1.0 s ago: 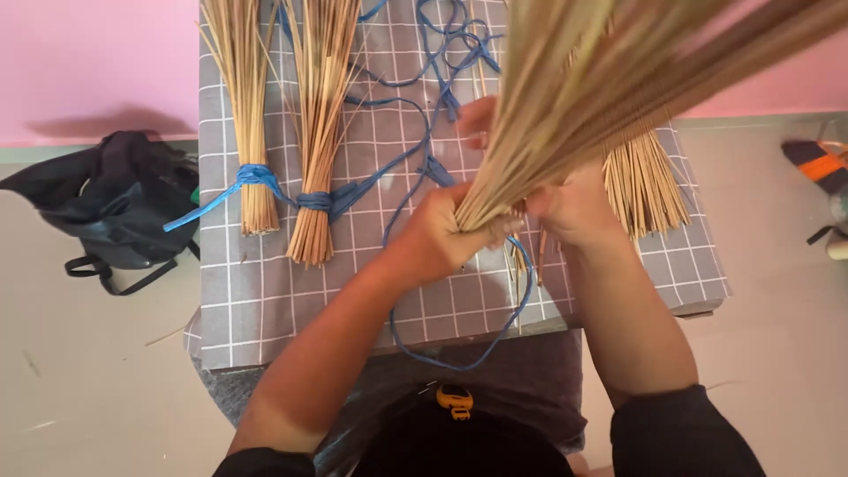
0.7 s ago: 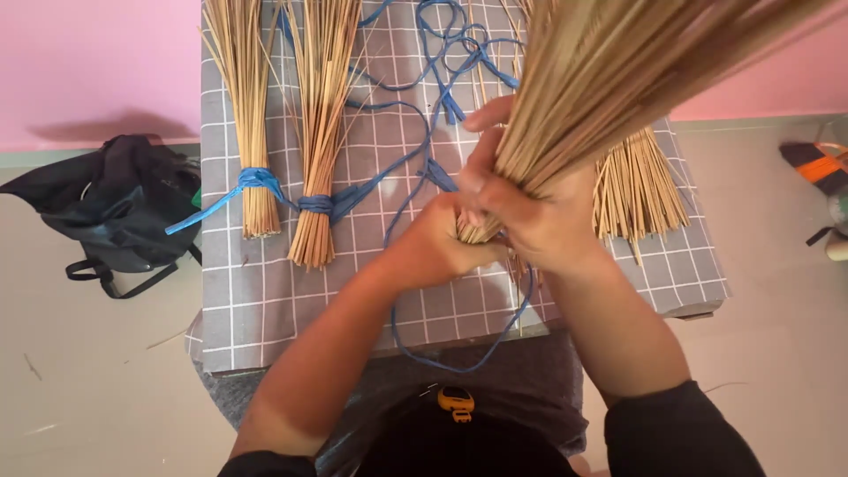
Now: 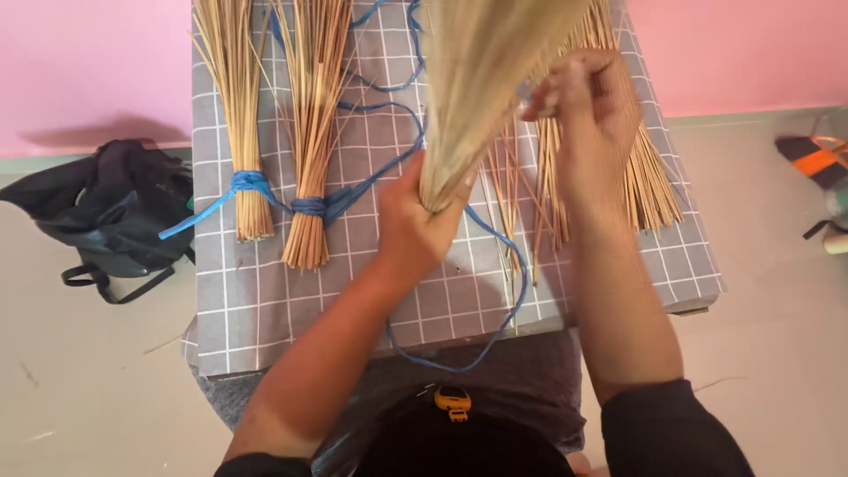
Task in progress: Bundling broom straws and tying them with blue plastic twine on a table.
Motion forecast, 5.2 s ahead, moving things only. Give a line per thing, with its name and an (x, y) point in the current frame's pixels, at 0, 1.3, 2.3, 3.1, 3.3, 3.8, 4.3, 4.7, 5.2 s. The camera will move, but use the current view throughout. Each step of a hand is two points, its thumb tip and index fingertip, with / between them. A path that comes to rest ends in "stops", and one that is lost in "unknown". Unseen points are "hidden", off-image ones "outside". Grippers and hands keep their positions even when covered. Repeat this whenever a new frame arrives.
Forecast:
untied bundle of broom straws: (480, 80) (434, 101) (571, 98) (548, 93) (553, 97) (575, 105) (559, 92) (555, 97) (516, 89)
left hand: (473, 179)/(458, 172) (477, 174)/(479, 171) (503, 251)/(494, 165) (490, 212)/(483, 174) (496, 205)/(476, 135) (476, 213)/(472, 152) (473, 204)/(466, 156) (479, 211)/(473, 187) (486, 212)/(470, 192)
right hand: (570, 78)/(559, 64) (528, 135)/(580, 94) (475, 188)/(485, 98) (419, 174)/(425, 159) (416, 171)/(438, 154) (437, 163)/(468, 103) (427, 144)/(445, 143) (455, 123)/(480, 73) (429, 148)/(437, 148)

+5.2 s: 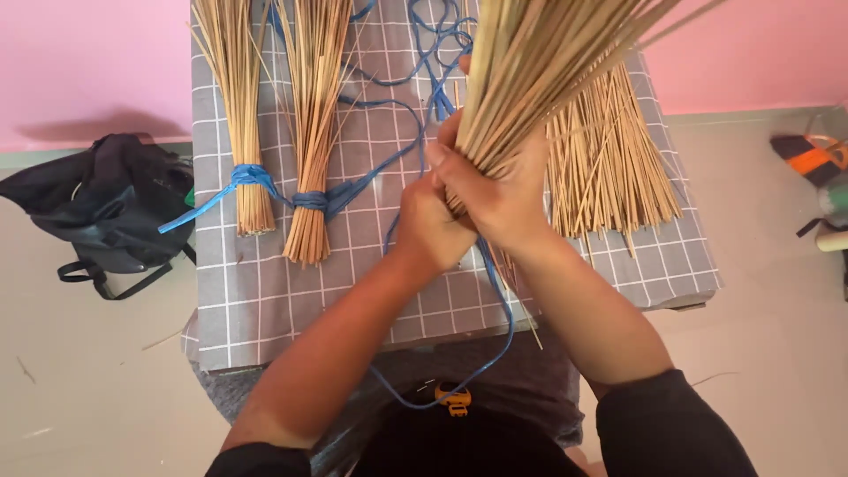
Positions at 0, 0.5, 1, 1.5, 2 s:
untied bundle of broom straws: (523, 82) (525, 90) (469, 104) (514, 121) (508, 121)
left hand: (489, 207)/(474, 186) (476, 203)/(469, 200) (496, 206)/(480, 207) (495, 252)/(508, 250) (511, 218)/(495, 215)
right hand: (437, 139)/(445, 139) (444, 140)/(453, 129) (482, 177)/(483, 63) (456, 172)/(462, 163) (451, 130)/(460, 112)

